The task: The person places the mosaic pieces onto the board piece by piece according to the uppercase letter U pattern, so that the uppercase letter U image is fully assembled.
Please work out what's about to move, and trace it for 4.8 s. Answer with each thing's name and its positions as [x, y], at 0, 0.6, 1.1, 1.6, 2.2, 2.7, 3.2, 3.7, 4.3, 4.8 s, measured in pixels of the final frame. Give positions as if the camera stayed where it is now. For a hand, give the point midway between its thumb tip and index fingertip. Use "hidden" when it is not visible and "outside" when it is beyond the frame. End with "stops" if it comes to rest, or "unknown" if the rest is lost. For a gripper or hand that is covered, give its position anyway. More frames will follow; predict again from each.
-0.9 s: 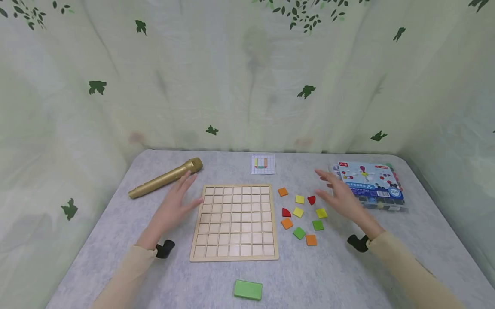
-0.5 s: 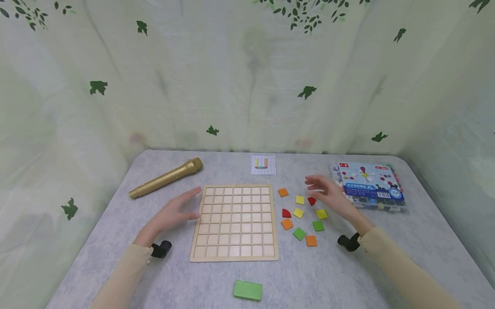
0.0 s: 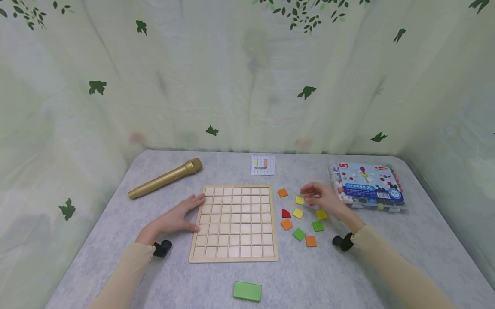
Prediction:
yellow square tile: [299, 200] [299, 200] [299, 201] [296, 201] [267, 196] [237, 195] [218, 198] stops
right hand: [295, 195] [293, 199] [291, 201] [288, 198] [259, 192] [229, 191] [211, 194] [211, 196] [232, 188] [269, 190]

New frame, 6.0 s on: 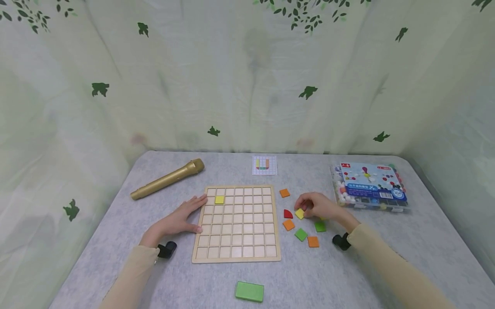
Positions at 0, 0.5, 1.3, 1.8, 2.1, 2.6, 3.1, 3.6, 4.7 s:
yellow square tile: [299, 214] [301, 213] [266, 206] [241, 205] [230, 206] [218, 208] stops
right hand: [292, 212] [292, 210] [259, 203] [234, 202] [223, 202] [211, 205] [214, 204] [243, 197] [307, 205]

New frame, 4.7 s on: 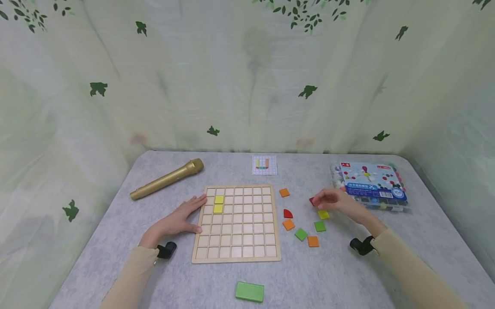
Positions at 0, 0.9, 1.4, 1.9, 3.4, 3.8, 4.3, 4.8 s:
yellow square tile: [323, 215] [323, 217] [325, 221] [322, 220] [241, 212] [222, 212] [216, 216] [217, 218]
right hand: [307, 205] [315, 216] [314, 220] [312, 217] [234, 209] [216, 210] [210, 213] [211, 214]

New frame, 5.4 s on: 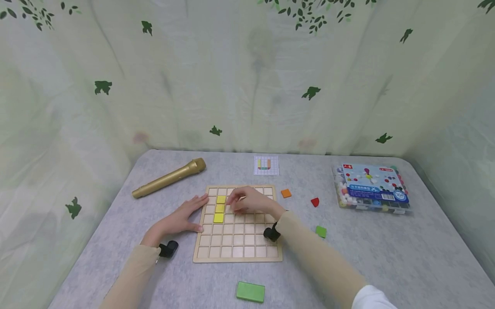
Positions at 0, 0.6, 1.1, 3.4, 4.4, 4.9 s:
red quarter-circle tile: [289, 215] [289, 215] [289, 215] [266, 216] [221, 227] [218, 228]
right hand: [224, 205] [268, 195] [283, 202] [259, 213] [216, 223] [213, 224]

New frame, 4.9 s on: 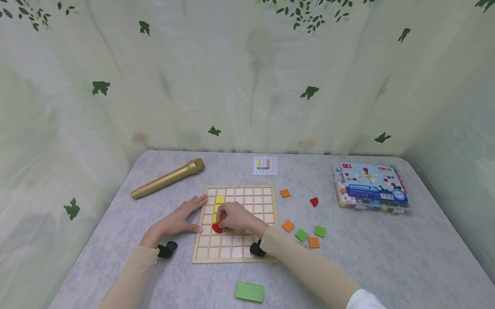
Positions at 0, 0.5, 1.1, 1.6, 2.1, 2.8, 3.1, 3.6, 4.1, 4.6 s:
green square tile: [302, 235] [302, 235] [302, 235] [302, 235] [302, 235] [302, 235] [302, 235] [299, 231] [279, 224] [257, 223]
right hand: [212, 225] [214, 226] [224, 219] [270, 208] [291, 212] [293, 232] [293, 234] [290, 228] [271, 220] [249, 220]

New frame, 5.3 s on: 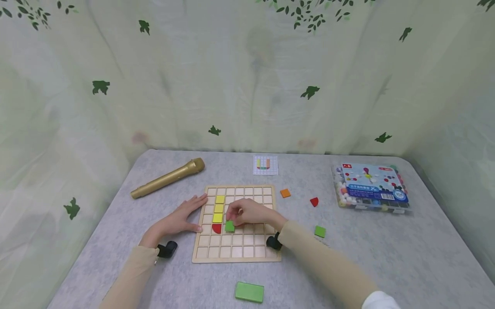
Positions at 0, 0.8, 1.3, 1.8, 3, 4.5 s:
green square tile: [319, 232] [319, 232] [319, 232] [319, 232] [320, 231] [278, 219]
right hand: [224, 222] [221, 223] [239, 212] [279, 207] [310, 227] [270, 215]

